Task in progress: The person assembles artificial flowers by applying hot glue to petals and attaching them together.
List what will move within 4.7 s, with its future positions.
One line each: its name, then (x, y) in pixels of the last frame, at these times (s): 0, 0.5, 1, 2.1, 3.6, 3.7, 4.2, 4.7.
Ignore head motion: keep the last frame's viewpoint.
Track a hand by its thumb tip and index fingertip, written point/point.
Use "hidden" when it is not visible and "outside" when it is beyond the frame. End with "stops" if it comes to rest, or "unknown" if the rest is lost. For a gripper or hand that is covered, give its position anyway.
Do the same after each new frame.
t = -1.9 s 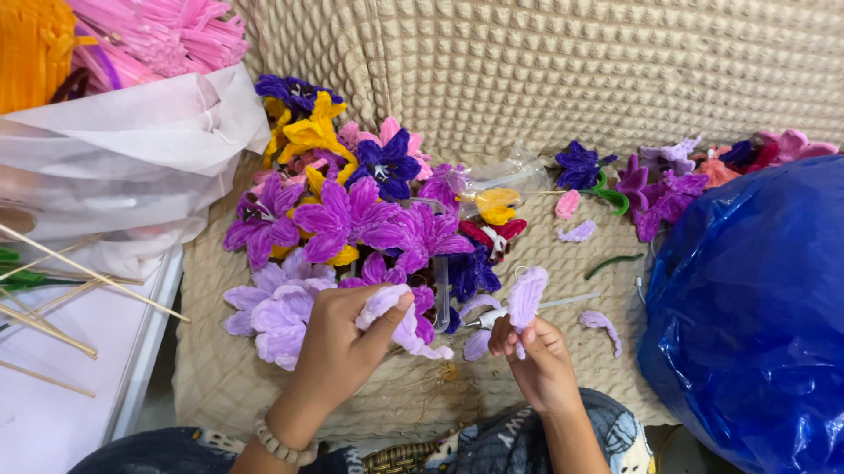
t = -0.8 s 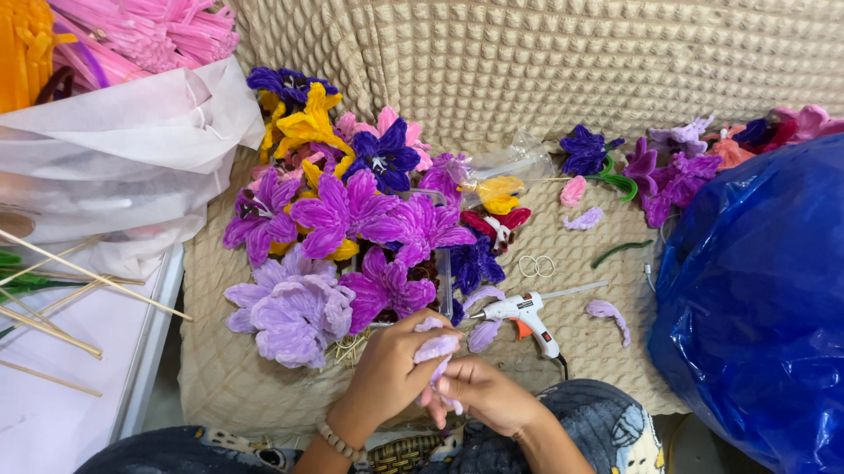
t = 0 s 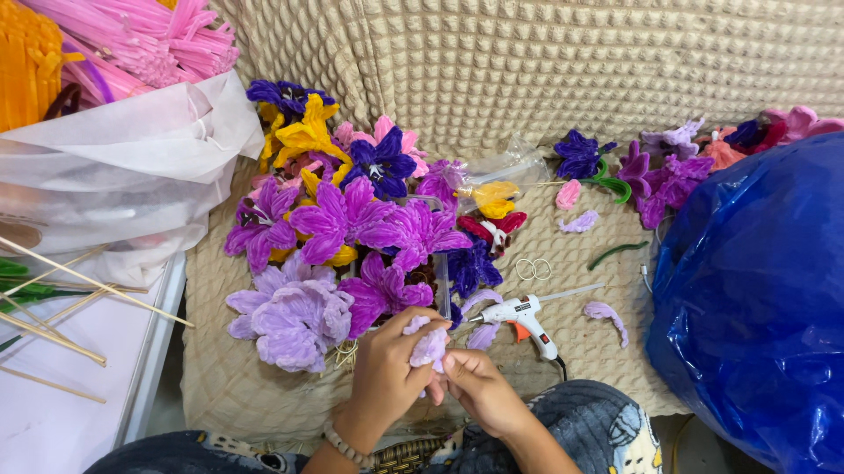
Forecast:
partly assembled lavender pipe-cleaner flower: (427, 345) (421, 332) (420, 331) (409, 338) (408, 334) (410, 336) (419, 351) (415, 348)
left hand: (439, 337)/(449, 324) (444, 326)/(436, 347) (441, 328)/(430, 342) (430, 348)/(428, 330) (432, 347)/(429, 342) (433, 349)/(417, 354) (429, 366)/(434, 353) (430, 363)/(431, 349)
right hand: (443, 358)/(435, 392) (452, 344)/(447, 336) (443, 331)/(446, 321) (423, 350)/(435, 349) (435, 349)/(424, 360) (426, 356)/(425, 372) (421, 370)/(411, 368) (421, 366)/(408, 370)

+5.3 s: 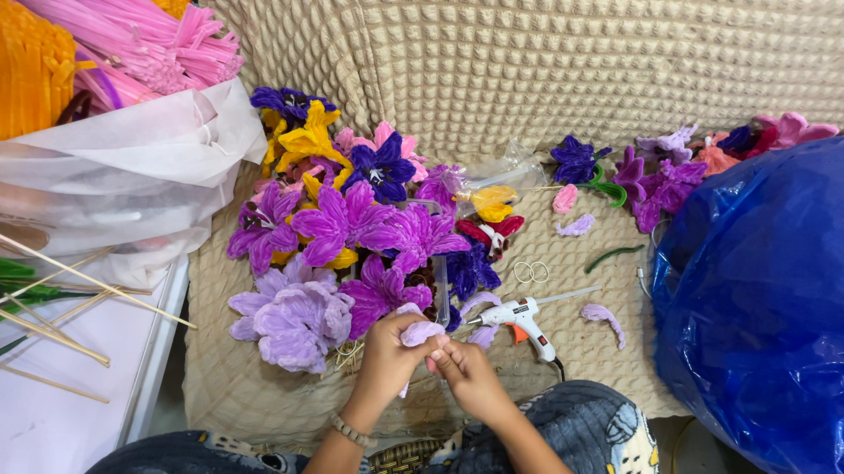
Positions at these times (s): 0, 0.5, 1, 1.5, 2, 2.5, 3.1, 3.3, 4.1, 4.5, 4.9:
partly assembled lavender pipe-cleaner flower: (419, 332) (412, 327) (412, 318) (373, 300) (393, 308) (403, 319) (422, 331) (422, 346) (412, 331) stops
lavender pipe-cleaner petal: (481, 336) (481, 336) (481, 336) (481, 336) (467, 345) (495, 309) (443, 334) (436, 344) (427, 333) stops
left hand: (448, 340)/(440, 335) (443, 333)/(435, 338) (434, 327)/(436, 322) (392, 298)/(396, 310) (404, 303)/(408, 318) (433, 325)/(428, 330) (437, 329)/(435, 322) (428, 350)/(432, 332) (426, 332)/(417, 337) (439, 330)/(429, 327) (442, 333)/(431, 329)
right hand: (431, 352)/(434, 372) (435, 346)/(444, 370) (430, 347)/(433, 376) (484, 340)/(475, 338) (480, 333)/(471, 327) (506, 305)/(500, 300) (439, 349)/(433, 350) (428, 359)/(424, 361) (435, 358)/(432, 359) (440, 339)/(442, 334) (446, 342)/(445, 351)

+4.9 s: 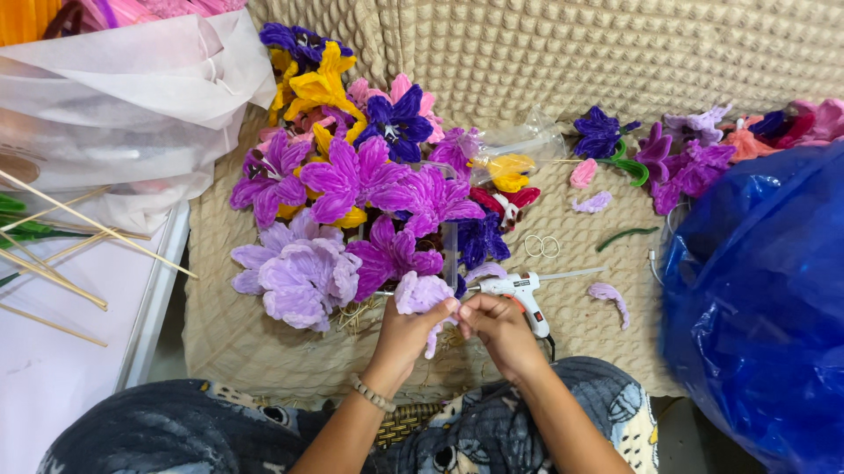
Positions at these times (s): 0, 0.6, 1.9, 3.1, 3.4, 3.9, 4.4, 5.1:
partly assembled lavender pipe-cleaner flower: (422, 295) (415, 295) (420, 297) (404, 281) (408, 287) (423, 289) (427, 283) (416, 279)
lavender pipe-cleaner petal: (434, 292) (427, 292) (433, 294) (465, 313) stops
left hand: (452, 299)/(440, 294) (459, 304)/(427, 285) (453, 307)/(438, 301) (419, 274)/(431, 283) (422, 274)/(444, 284) (439, 276)/(468, 277) (438, 283)/(433, 277) (423, 278)/(412, 289)
right hand: (455, 308)/(453, 317) (446, 312)/(447, 324) (457, 305)/(458, 325) (497, 323)/(500, 329) (502, 327)/(500, 319) (447, 323)/(440, 317) (471, 307)/(461, 294) (538, 322)/(532, 310)

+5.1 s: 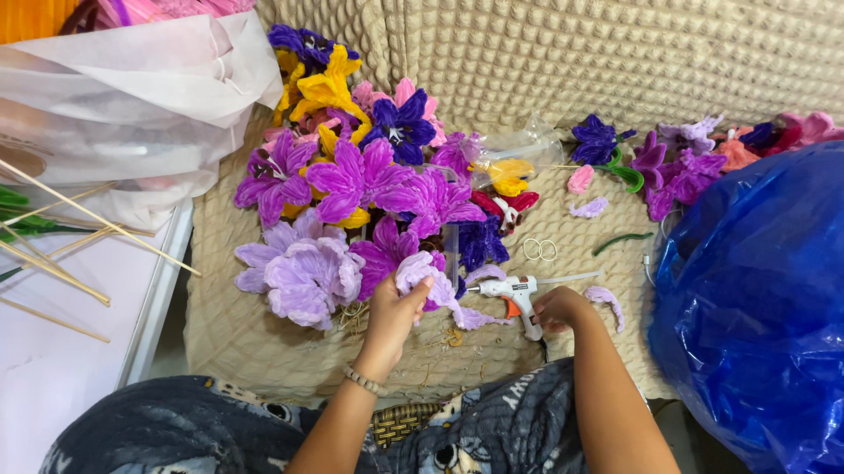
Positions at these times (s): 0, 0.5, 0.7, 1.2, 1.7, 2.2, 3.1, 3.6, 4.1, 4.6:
partly assembled lavender pipe-cleaner flower: (425, 279) (419, 275) (414, 275) (426, 273) (431, 273) (432, 273) (434, 275) (434, 276) (435, 275) (406, 264)
white hot glue gun: (516, 291) (517, 289) (516, 289) (564, 256) (618, 220) (519, 232) (519, 232) (522, 234) (521, 235) (502, 253)
curved lavender pipe-cleaner petal: (485, 273) (485, 273) (485, 273) (487, 272) (504, 285) stops
left hand: (431, 278)/(420, 288) (425, 278)/(418, 283) (421, 277)/(415, 279) (426, 276)/(421, 262) (433, 275)/(432, 264) (437, 276)/(433, 272) (442, 278)/(437, 275) (443, 279)/(439, 276) (443, 279)/(439, 276) (409, 252)/(413, 256)
right hand: (537, 323)/(532, 312) (521, 324)/(530, 315) (519, 315)/(534, 303) (564, 302)/(590, 268) (583, 260)/(652, 225) (506, 271)/(550, 255) (523, 263)/(549, 261) (530, 267)/(553, 265) (530, 261)/(548, 257) (515, 281)/(519, 274)

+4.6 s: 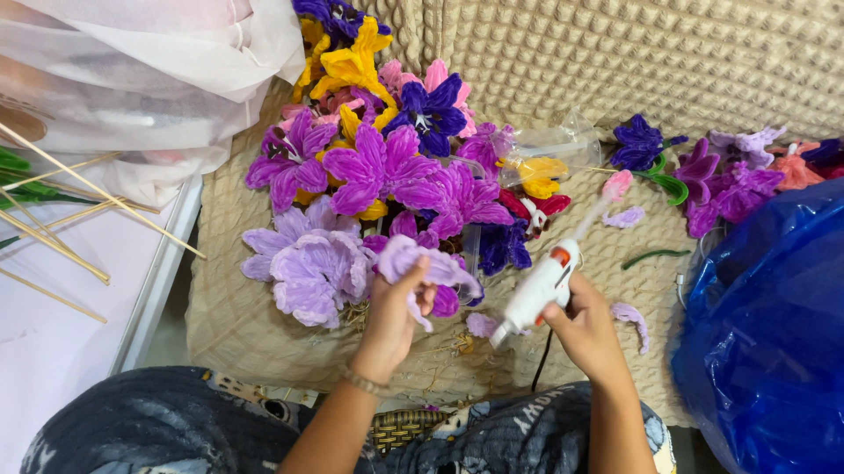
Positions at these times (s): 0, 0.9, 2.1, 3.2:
partly assembled lavender pipe-cleaner flower: (422, 267) (445, 284) stops
white hot glue gun: (543, 287) (455, 350) (558, 262) (562, 262)
left hand: (426, 255)/(430, 260) (452, 281)/(475, 265) (460, 287)/(459, 275) (455, 284)/(455, 269)
right hand: (541, 299)/(545, 289) (475, 365)/(458, 338) (540, 289)/(566, 291) (560, 285)/(572, 296)

